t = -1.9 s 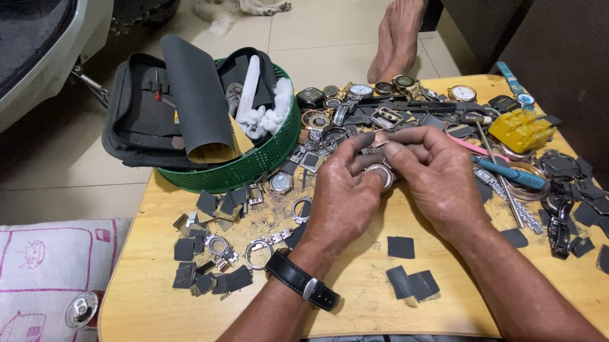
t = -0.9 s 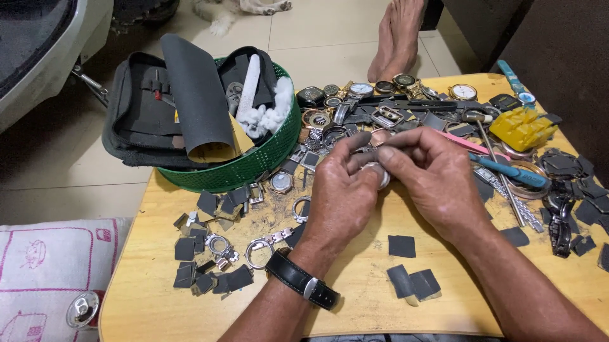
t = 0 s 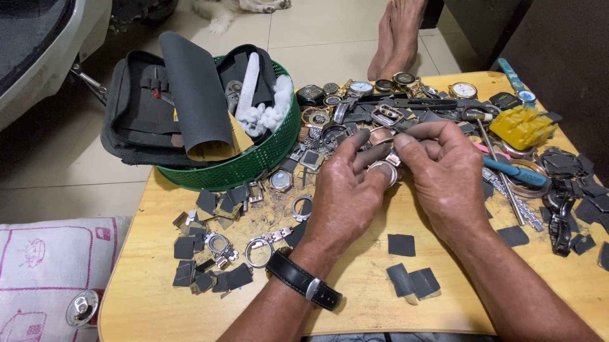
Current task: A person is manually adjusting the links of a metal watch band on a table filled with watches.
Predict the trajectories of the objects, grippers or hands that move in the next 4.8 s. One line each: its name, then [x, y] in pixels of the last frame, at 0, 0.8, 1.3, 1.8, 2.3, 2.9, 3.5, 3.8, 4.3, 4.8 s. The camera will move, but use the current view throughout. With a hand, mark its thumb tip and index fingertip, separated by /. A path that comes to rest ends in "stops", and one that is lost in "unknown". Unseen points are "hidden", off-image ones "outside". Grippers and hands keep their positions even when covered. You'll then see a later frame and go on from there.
silver watch with metal link band: [384, 169] [384, 170] [385, 170] [384, 170] [386, 171] [387, 169] [392, 167] [397, 167] [391, 162] [391, 169]
left hand: [383, 174]/[363, 130] [385, 177]/[373, 136] [379, 174]/[371, 137] [380, 175]/[368, 137] [381, 178]/[370, 137] [379, 173]/[366, 136] [388, 176]/[388, 162] [396, 176]/[391, 169] [385, 176]/[391, 175] [386, 175]/[391, 177]
right hand: [402, 147]/[409, 133] [397, 151]/[403, 133] [389, 157]/[398, 134] [391, 160]/[401, 131] [404, 143]/[412, 130] [407, 150]/[415, 127] [412, 142]/[412, 131] [415, 142]/[421, 129] [397, 155]/[406, 125] [405, 150]/[414, 123]

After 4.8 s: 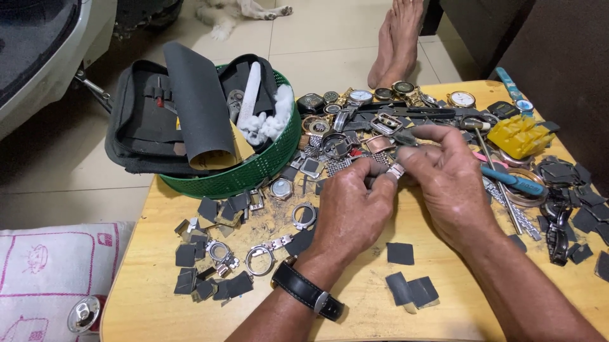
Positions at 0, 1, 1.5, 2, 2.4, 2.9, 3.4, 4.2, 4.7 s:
silver watch with metal link band: [392, 174] [394, 167] [393, 168] [389, 171] [381, 164] [386, 181] [382, 182] [382, 176] [386, 175]
small dark sandpaper piece: [404, 139] [401, 134] [402, 137] [405, 136] [403, 144] [396, 152] [392, 155] [385, 158] [392, 154]
left hand: [386, 180]/[392, 182] [384, 180]/[392, 180] [382, 180]/[390, 181] [381, 177]/[390, 172] [374, 165]/[378, 159] [380, 180]/[390, 169] [373, 178]/[386, 159] [378, 176]/[383, 162] [384, 182]/[389, 153]
right hand: [405, 156]/[415, 129] [400, 168]/[403, 136] [397, 167]/[402, 134] [405, 156]/[412, 130] [407, 156]/[412, 150] [395, 163]/[403, 155] [390, 160]/[394, 154] [395, 163]/[407, 140] [403, 159]/[406, 140]

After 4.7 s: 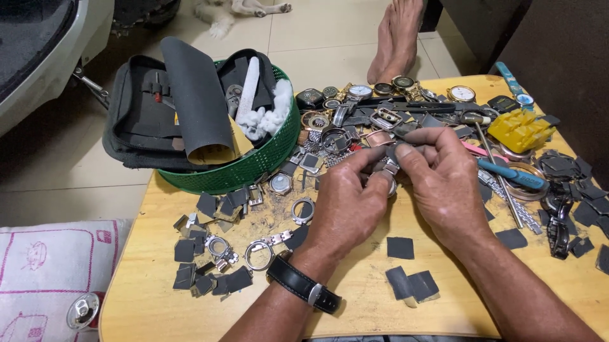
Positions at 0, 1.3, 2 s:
small dark sandpaper piece: [392, 152] [401, 138] [401, 154]
left hand: [385, 179]/[389, 150] [382, 181]/[376, 149] [387, 185]/[390, 170]
right hand: [403, 156]/[407, 137] [400, 168]/[404, 138] [409, 152]/[404, 136]

